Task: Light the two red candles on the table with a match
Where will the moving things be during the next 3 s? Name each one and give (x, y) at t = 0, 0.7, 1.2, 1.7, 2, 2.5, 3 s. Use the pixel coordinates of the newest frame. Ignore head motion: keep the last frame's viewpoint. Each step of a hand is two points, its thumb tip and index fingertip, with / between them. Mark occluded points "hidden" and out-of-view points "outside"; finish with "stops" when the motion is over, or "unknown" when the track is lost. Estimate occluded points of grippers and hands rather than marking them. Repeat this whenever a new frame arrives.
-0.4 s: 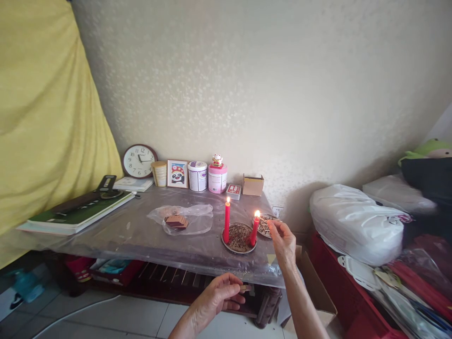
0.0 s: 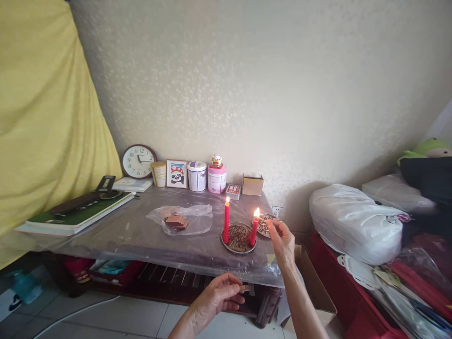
wooden matchstick: (263, 219) (263, 218) (262, 220) (282, 226) (281, 223) (269, 218) (267, 221)
small matchbox: (244, 288) (244, 288) (243, 288) (244, 289) (246, 291) (245, 293) (246, 298)
left hand: (239, 286)/(240, 286) (238, 286)/(239, 286) (237, 286)/(239, 286) (237, 286)/(238, 288) (239, 289)/(241, 290) (238, 289)/(239, 290) (239, 296)/(241, 297)
right hand: (269, 222)/(267, 223) (269, 222)/(267, 222) (268, 222)/(266, 224) (288, 226)/(288, 229) (288, 226)/(285, 227) (277, 216)/(273, 215) (280, 252)/(277, 254)

